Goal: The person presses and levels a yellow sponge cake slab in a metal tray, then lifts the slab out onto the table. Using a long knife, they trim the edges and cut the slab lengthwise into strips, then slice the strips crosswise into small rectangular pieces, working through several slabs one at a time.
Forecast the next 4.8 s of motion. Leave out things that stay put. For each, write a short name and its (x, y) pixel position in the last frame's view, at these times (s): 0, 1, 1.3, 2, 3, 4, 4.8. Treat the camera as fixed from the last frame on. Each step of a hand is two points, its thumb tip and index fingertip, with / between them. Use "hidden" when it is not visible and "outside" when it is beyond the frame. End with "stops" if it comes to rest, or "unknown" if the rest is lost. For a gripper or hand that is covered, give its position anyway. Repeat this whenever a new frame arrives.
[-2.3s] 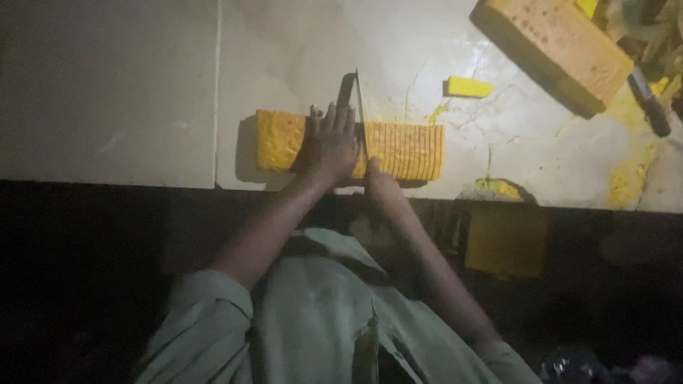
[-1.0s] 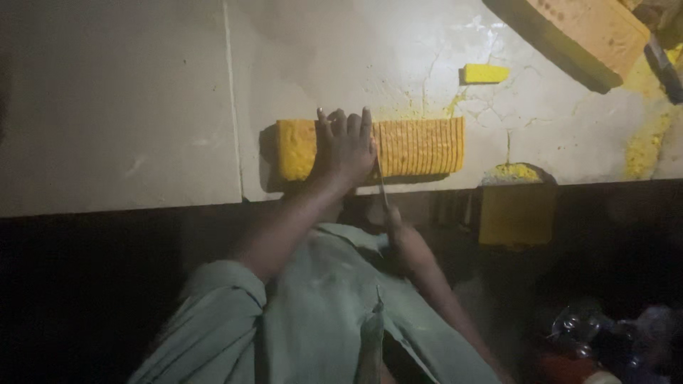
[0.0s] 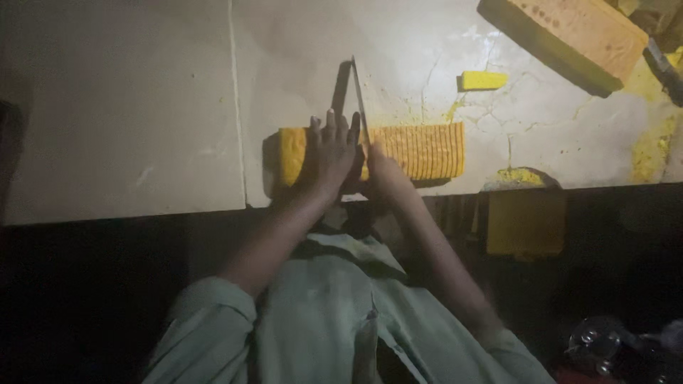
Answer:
long knife: (361, 107) (373, 202) (356, 113) (350, 112) (360, 200) (335, 119) (324, 110)
left hand: (356, 149)/(353, 114) (355, 152)/(345, 122) (345, 154)/(343, 115) (341, 153)/(338, 111) (343, 152)/(333, 122) (336, 145)/(328, 112) (326, 145)/(319, 110)
right hand: (364, 161)/(372, 172) (369, 242)/(383, 239) (360, 180)/(368, 170) (351, 185)/(362, 168) (371, 225)/(360, 231) (341, 172)/(340, 174) (325, 173)/(336, 173)

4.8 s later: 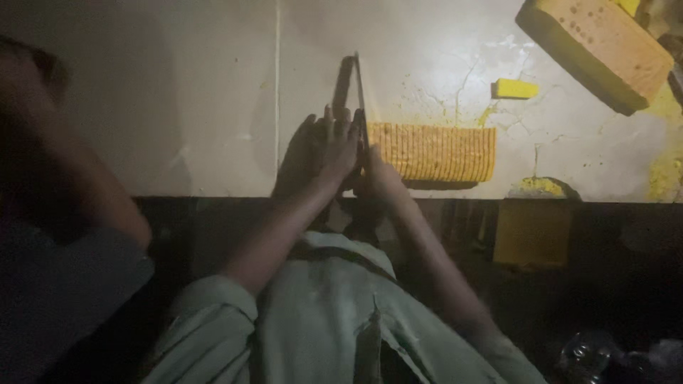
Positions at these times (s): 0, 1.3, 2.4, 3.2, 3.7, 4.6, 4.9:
long knife: (362, 105) (358, 118) (364, 196) (348, 170) (346, 171) (343, 192) (339, 116)
left hand: (357, 140)/(355, 104) (354, 144)/(348, 109) (345, 148)/(339, 114) (341, 145)/(334, 106) (337, 143)/(331, 107) (332, 149)/(325, 111) (324, 138)/(317, 109)
right hand: (360, 167)/(365, 169) (357, 179)/(365, 179) (361, 244)/(365, 231) (339, 228)/(353, 212) (348, 213)/(347, 219) (335, 235)/(343, 223) (348, 167)/(337, 190)

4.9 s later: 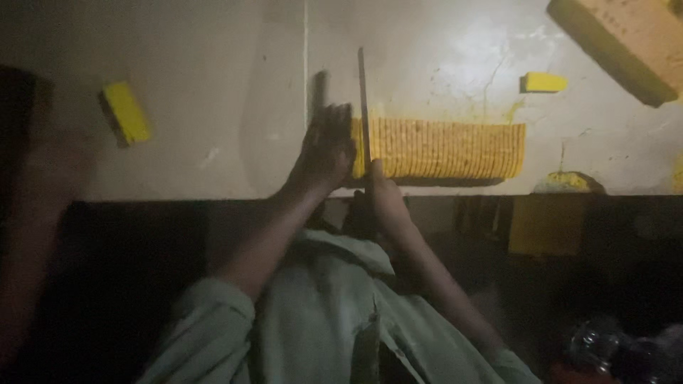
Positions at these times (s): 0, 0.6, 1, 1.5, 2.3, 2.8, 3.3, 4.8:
long knife: (365, 112) (355, 115) (355, 132) (347, 140) (551, 135) (513, 102) outside outside
yellow sponge cake strip: (435, 148) (435, 148) (435, 148) (435, 148) (435, 148) (424, 151) outside outside
thin yellow cake end slice: hidden hidden hidden hidden (285, 18) outside outside outside
left hand: (352, 136)/(344, 105) (352, 140)/(340, 110) (349, 146)/(340, 110) (342, 139)/(327, 108) (341, 48)/(307, 18) (398, 189)/(378, 141) (240, 36)/outside outside
right hand: (375, 164)/(361, 186) (351, 200)/(359, 184) (355, 220)/(366, 193) (351, 201)/(353, 209) (522, 191)/(526, 184) (506, 153)/(493, 161) (367, 19)/(374, 3) (679, 92)/outside

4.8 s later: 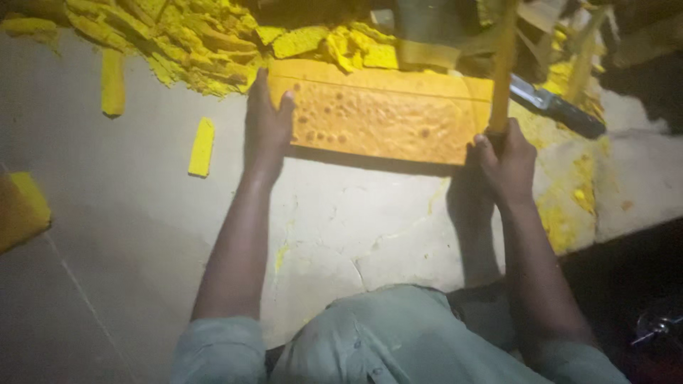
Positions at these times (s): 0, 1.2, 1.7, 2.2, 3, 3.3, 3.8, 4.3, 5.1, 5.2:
long knife: (502, 77) (373, 274) (339, 258) (365, 211) (302, 269) (304, 302) (332, 263) (311, 272) (299, 250) (284, 247)
yellow sponge cake strip with dimpled crust: (381, 115) (194, 281) (234, 248) (274, 286) (219, 333) stops
thin yellow cake end slice: hidden hidden hidden hidden hidden hidden (297, 291) (274, 230) stops
left hand: (290, 99)/(260, 71) (276, 281)/(278, 239) (151, 278)/(144, 271) (304, 312)/(290, 261) (295, 311)/(276, 281) (296, 310)/(276, 280) (313, 322)/(308, 306) (284, 300)/(268, 273) (284, 304)/(264, 277) (283, 304)/(262, 278)
right hand: (478, 140)/(491, 136) (364, 333)/(376, 312) (362, 317)/(365, 300) (394, 271)/(395, 260) (325, 318)/(329, 302) (329, 362)/(332, 333) (342, 337)/(347, 325) (346, 336)/(346, 306) (327, 310)/(332, 296) (317, 313)/(322, 293)

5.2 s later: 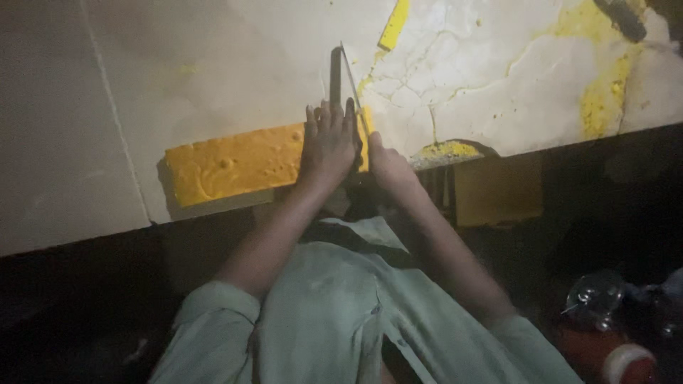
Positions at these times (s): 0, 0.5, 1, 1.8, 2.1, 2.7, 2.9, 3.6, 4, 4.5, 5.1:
long knife: (355, 94) (362, 145) (375, 184) (366, 180) (345, 104) (345, 119) (331, 93) (328, 102) (341, 139) (351, 186) (332, 155)
left hand: (358, 135)/(347, 98) (357, 136)/(345, 105) (353, 140)/(340, 108) (348, 141)/(335, 110) (343, 134)/(330, 99) (340, 136)/(326, 102) (341, 137)/(325, 102) (331, 144)/(317, 103) (329, 138)/(316, 107) (324, 140)/(312, 108) (320, 142)/(308, 107)
right hand: (370, 173)/(377, 156) (374, 211)/(382, 181) (381, 244)/(386, 213) (375, 238)/(385, 211) (365, 149)/(356, 172) (360, 175)/(360, 171) (341, 157)/(349, 159) (347, 158)/(350, 171) (356, 204)/(366, 185) (346, 256)/(354, 210) (340, 198)/(342, 206)

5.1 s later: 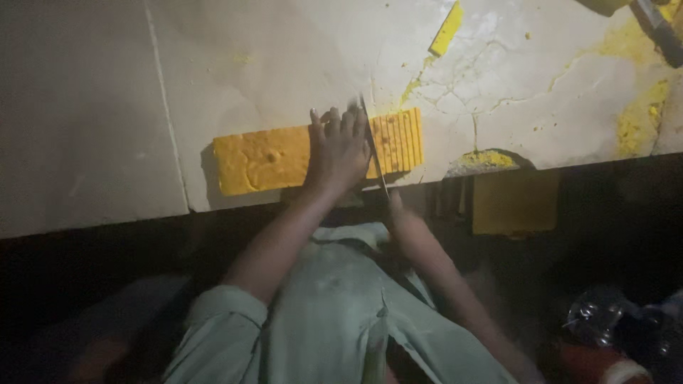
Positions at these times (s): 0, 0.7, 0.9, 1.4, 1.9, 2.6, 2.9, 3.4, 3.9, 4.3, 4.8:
long knife: (376, 155) (373, 166) (371, 166) (370, 173) (349, 95) (383, 120) (474, 174) (482, 134) (453, 103) (462, 166) (453, 97)
yellow sponge cake strip with dimpled crust: (317, 153) (317, 153) (317, 153) (317, 153) (317, 153) (317, 153) (347, 150) (439, 135) stops
left hand: (366, 140)/(357, 105) (362, 141)/(351, 106) (361, 143)/(350, 111) (355, 143)/(344, 109) (345, 141)/(341, 104) (276, 136)/(268, 103) (261, 137)/(253, 111) (390, 121)/(378, 89) (453, 132)/(449, 94) stops
right hand: (382, 198)/(379, 206) (381, 210)/(381, 215) (383, 211)/(386, 226) (377, 228)/(383, 207) (371, 153)/(357, 171) (374, 216)/(385, 192) (431, 242)/(459, 226) (462, 212)/(482, 189) (440, 178)/(456, 162) (468, 226)/(474, 200) (449, 177)/(455, 165)

